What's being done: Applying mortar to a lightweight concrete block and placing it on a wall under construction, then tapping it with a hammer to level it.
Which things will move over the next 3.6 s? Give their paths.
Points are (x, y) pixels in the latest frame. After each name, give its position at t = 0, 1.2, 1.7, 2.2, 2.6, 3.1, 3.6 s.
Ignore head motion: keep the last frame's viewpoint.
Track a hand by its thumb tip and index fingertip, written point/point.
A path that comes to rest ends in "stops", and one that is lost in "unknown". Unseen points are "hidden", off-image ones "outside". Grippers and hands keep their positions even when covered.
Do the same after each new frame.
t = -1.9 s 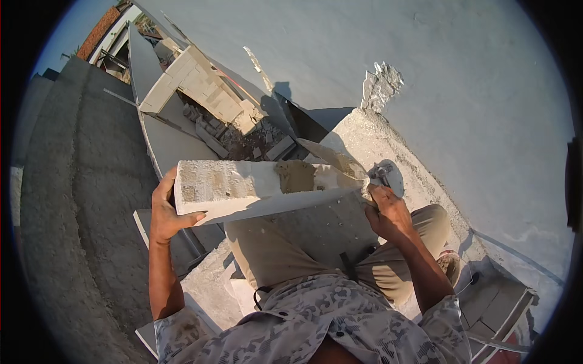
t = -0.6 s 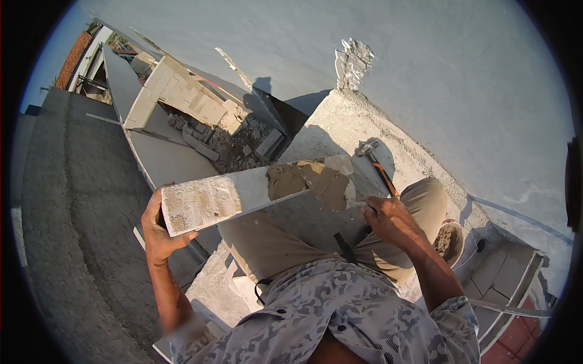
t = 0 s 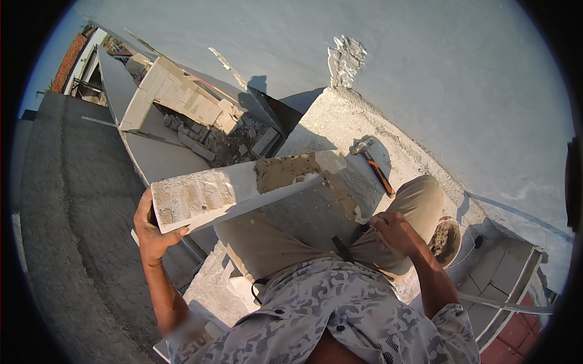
white lightweight concrete block: (240, 190) (242, 191) (236, 190) (228, 184) (227, 182) (231, 179) (248, 168)
pointed masonry trowel: (348, 208) (319, 205) (285, 205) (295, 157) (241, 160) (362, 154) (469, 248)
left hand: (189, 229)/(166, 184) (200, 226)/(173, 176) (200, 212)/(174, 169) (197, 193)/(170, 156) (204, 183)/(179, 151) (183, 194)/(164, 153) (162, 185)/(149, 153)
right hand: (374, 218)/(377, 230) (343, 199)/(349, 214) (322, 212)/(323, 219) (325, 210)/(329, 192) (259, 212)/(264, 185) (377, 196)/(382, 182) (477, 264)/(478, 259)

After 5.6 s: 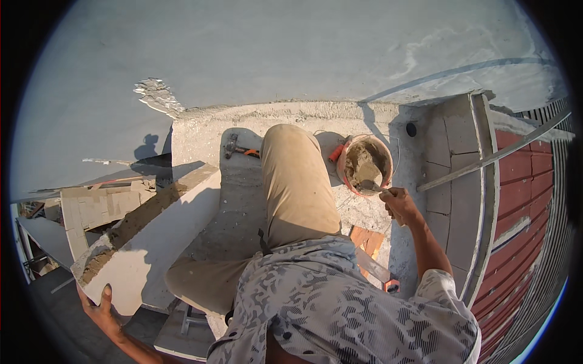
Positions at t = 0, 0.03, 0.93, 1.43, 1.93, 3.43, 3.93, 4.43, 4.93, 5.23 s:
white lightweight concrete block: (150, 235) (150, 236) (144, 250) (143, 247) (144, 245) (151, 241) (154, 238) (157, 235) (152, 238) (149, 245)
pointed masonry trowel: (373, 182) (373, 177) (218, 192) (235, 159) (237, 172) (267, 158) (379, 171) (379, 192) (375, 161) (276, 150)
left hand: (105, 284)/(85, 268) (107, 285)/(86, 269) (119, 289)/(97, 277) stops
right hand: (382, 193)/(382, 199) (384, 193)/(383, 197) (233, 220)/(232, 206) (251, 172)/(254, 161) (242, 174)/(250, 180) (297, 171)/(298, 164) (391, 180)/(391, 179) (390, 199)/(393, 201) (394, 177)/(394, 181) (307, 171)/(305, 162)

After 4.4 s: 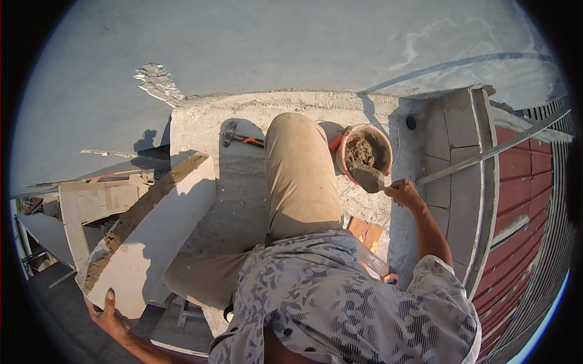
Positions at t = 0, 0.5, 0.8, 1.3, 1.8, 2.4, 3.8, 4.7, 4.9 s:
white lightweight concrete block: (152, 231) (147, 234) (144, 241) (142, 242) (140, 239) (130, 249) (142, 231) (139, 233) (135, 229)
pointed masonry trowel: (376, 183) (373, 152) (272, 141) (229, 164) (232, 141) (143, 205) (393, 145) (365, 159) (317, 124)
left hand: (107, 290)/(91, 279) (109, 290)/(93, 279) (113, 291)/(94, 280) (118, 290)/(96, 279) (116, 285)/(93, 273) (119, 284)/(91, 269) (102, 275)/(79, 257) (101, 270)/(77, 253) (111, 263)/(82, 244)
right hand: (388, 190)/(391, 193) (392, 167)/(393, 172) (304, 161)/(302, 152) (248, 191)/(246, 176) (252, 156)/(251, 149) (180, 210)/(166, 198) (410, 157)/(411, 155) (380, 177)/(381, 182) (340, 170)/(337, 159)

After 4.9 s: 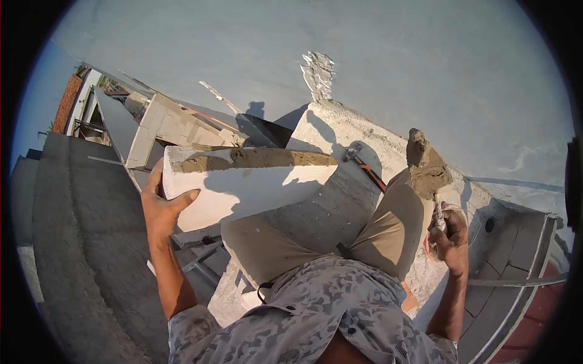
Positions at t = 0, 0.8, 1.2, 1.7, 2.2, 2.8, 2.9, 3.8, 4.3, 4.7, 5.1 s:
white lightweight concrete block: (241, 180) (227, 191) (227, 193) (231, 191) (232, 185) (229, 184) stops
pointed masonry trowel: (432, 185) (273, 182) (280, 181) (247, 173) (280, 161) (279, 173) (284, 170) (264, 177) (261, 155) (272, 166) (263, 172)
left hand: (198, 192)/(173, 158) (203, 199)/(174, 165) (201, 198)/(173, 167) (205, 194)/(173, 164) (206, 193)/(173, 159) (204, 192)/(173, 159) (205, 191)/(173, 158) stops
right hand: (430, 230)/(432, 220) (302, 225)/(300, 203) (315, 224)/(310, 200) (286, 215)/(280, 188) (319, 210)/(314, 177) (325, 220)/(314, 189) (325, 216)/(316, 185) (303, 226)/(297, 196) (301, 203)/(294, 175) (314, 211)/(303, 181) (308, 221)/(298, 188)

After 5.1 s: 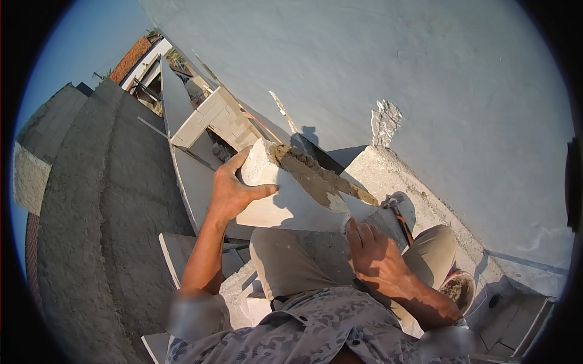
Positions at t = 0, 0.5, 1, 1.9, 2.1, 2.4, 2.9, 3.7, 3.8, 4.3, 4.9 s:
white lightweight concrete block: (297, 193) (300, 191) (296, 191) (301, 189) (302, 188) (301, 186) (300, 186) (302, 189) (299, 189) (305, 191) (310, 192)
pointed masonry trowel: (330, 197) (329, 191) (350, 202) (319, 178) (318, 173) (339, 197) (352, 192) (352, 186) (358, 190) (370, 197) (386, 210)
left hand: (276, 191)/(253, 152) (280, 188)/(259, 148) (276, 188)/(255, 150) (282, 183)/(259, 146) (284, 181)/(262, 143) (282, 181)/(262, 144) (280, 180)/(261, 143) (271, 195)/(259, 150) stops
right hand: (352, 250)/(355, 220) (346, 246)/(348, 217) (361, 257)/(365, 230) (340, 236)/(343, 205) (331, 237)/(336, 207) (352, 255)/(358, 224) (356, 251)/(363, 225) (374, 230)/(370, 202) (379, 234)/(376, 209) (386, 241)/(386, 226) (391, 241)/(394, 234)

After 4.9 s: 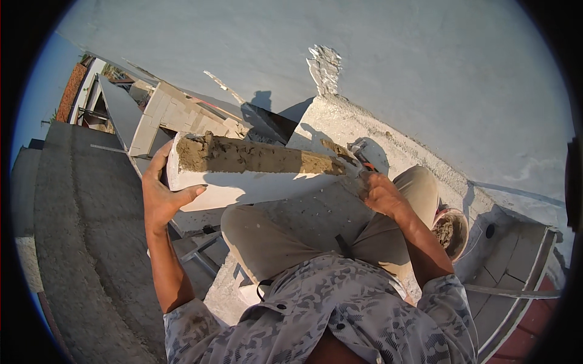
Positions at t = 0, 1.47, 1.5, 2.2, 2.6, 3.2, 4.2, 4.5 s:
white lightweight concrete block: (249, 170) (249, 180) (247, 180) (231, 173) (231, 168) (230, 169) (240, 164) (244, 163)
pointed masonry trowel: (348, 161) (367, 177) (366, 175) (279, 155) (282, 173) (282, 168) (328, 150) (328, 161)
left hand: (204, 188)/(181, 141) (185, 199)/(167, 158) (185, 199)/(166, 160) (208, 179)/(183, 146) (205, 174)/(181, 143) (204, 174)/(180, 143) (212, 170)/(189, 133) (211, 166)/(189, 131)
right hand: (362, 193)/(364, 184) (365, 209)/(370, 202) (365, 209)/(369, 201) (309, 209)/(303, 179) (312, 226)/(306, 197) (318, 213)/(307, 185) (341, 197)/(344, 175) (334, 205)/(337, 184)

